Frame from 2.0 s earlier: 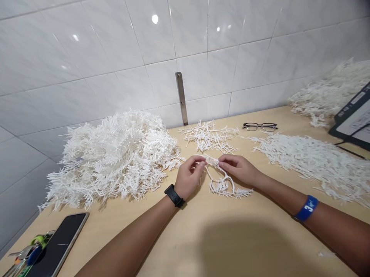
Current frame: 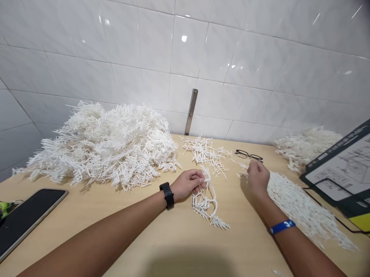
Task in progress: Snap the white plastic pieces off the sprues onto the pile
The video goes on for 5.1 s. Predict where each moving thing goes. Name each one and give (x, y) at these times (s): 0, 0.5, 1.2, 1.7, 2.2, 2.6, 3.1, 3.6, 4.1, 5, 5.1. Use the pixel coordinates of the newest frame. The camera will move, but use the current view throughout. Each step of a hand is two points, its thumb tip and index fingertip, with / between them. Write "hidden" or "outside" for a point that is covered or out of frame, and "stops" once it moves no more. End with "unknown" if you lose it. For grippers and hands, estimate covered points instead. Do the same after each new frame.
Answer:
white branched plastic sprue: (207, 200) (206, 201) (202, 208) (200, 205) (194, 209) (195, 206) (198, 208) (198, 207) (198, 204) (194, 200) (194, 200)
left hand: (208, 180)/(203, 181) (208, 178)/(203, 182) (213, 188)/(208, 194) (210, 183)/(207, 180) (204, 185)/(201, 190) (203, 185)/(200, 190) (207, 188)/(203, 193) (206, 188)/(203, 192) (206, 186)/(204, 189) (197, 173)/(196, 176) (199, 174)/(198, 173)

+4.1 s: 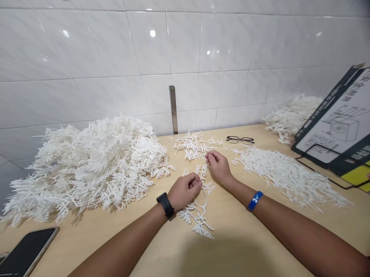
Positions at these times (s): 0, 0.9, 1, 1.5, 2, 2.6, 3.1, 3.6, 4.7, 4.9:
white branched plastic sprue: (198, 203) (194, 200) (193, 200) (193, 206) (195, 214) (199, 205) (198, 207) (199, 205) (198, 209) (199, 210)
left hand: (201, 183)/(200, 187) (190, 172)/(191, 175) (192, 173)/(192, 171) (195, 177)/(191, 179) (197, 182)/(191, 189) (194, 175)/(190, 183) (194, 177)/(190, 184) (194, 178)/(189, 185) (195, 178)/(193, 185) (196, 178)/(196, 186)
right hand: (208, 157)/(207, 160) (198, 171)/(192, 169) (196, 169)/(195, 172) (193, 172)/(194, 178) unknown

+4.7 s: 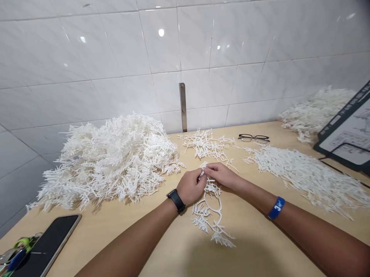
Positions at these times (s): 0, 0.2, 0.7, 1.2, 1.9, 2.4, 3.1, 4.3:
white branched plastic sprue: (210, 206) (210, 208) (209, 210) (205, 205) (198, 207) (199, 203) (203, 205) (179, 215)
left hand: (207, 175)/(204, 182) (208, 176)/(207, 184) (210, 178)/(205, 186) (205, 172)/(198, 181) (204, 170)/(200, 179) (203, 167)/(200, 176) (207, 169)/(206, 178) (205, 188)/(198, 194)
right hand: (202, 168)/(208, 177) (204, 169)/(209, 177) (207, 169)/(215, 179) (204, 173)/(213, 178) (203, 174)/(210, 180) (207, 168)/(211, 173) (201, 166)/(209, 174) (206, 182)/(215, 188)

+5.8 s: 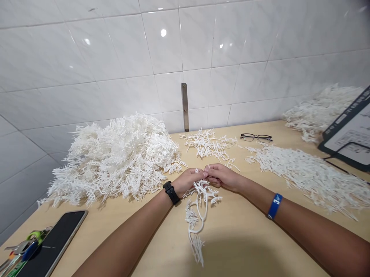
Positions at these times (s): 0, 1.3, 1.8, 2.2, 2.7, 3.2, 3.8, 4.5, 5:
white branched plastic sprue: (199, 211) (199, 210) (200, 214) (193, 213) (187, 212) (189, 209) (200, 192) (207, 200) (208, 200)
left hand: (210, 174)/(207, 180) (208, 172)/(204, 178) (212, 176)/(209, 181) (209, 178)/(205, 181) (207, 177)/(198, 182) (204, 172)/(199, 178) (187, 156)/(193, 155) (203, 166)/(196, 154) (204, 168)/(202, 163)
right hand: (203, 170)/(208, 178) (205, 163)/(212, 177) (204, 172)/(214, 180) (205, 174)/(217, 182) (213, 162)/(224, 171) (262, 141)/(260, 145) (191, 164)/(192, 170) (195, 164)/(194, 165) (198, 162)/(203, 160)

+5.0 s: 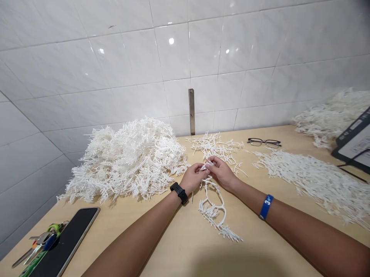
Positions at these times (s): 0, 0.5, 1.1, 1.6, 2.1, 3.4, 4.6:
white branched plastic sprue: (214, 204) (215, 204) (214, 205) (211, 196) (211, 192) (207, 209) (209, 204)
left hand: (211, 172)/(208, 167) (207, 171)/(208, 174) (210, 173)/(214, 175) (199, 163)/(202, 164) (200, 162)/(202, 164) (214, 177)/(211, 181) (214, 173)/(209, 175)
right hand: (205, 165)/(209, 163) (205, 165)/(208, 165) (204, 167)/(213, 173) (205, 164)/(210, 169) (208, 161)/(212, 167) (204, 172)/(209, 180) (217, 155)/(216, 163)

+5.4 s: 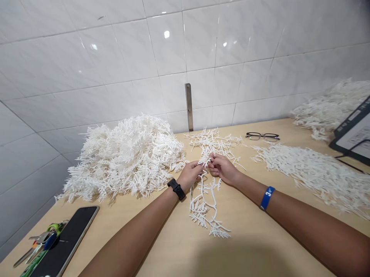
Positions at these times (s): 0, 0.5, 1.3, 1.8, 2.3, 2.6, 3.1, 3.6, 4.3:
left hand: (207, 165)/(206, 169) (206, 163)/(205, 168) (200, 166)/(196, 170) (203, 166)/(199, 171) (204, 163)/(200, 169) (207, 166)/(205, 166) (200, 164)/(204, 166) (206, 164)/(203, 168) (201, 169)/(209, 165)
right hand: (211, 164)/(214, 162) (209, 163)/(211, 161) (215, 158)/(211, 155) (207, 165)/(204, 170) (209, 163)/(206, 161) (211, 164)/(209, 161) (206, 158)/(206, 158) (207, 155)/(206, 161) (198, 169)/(206, 175)

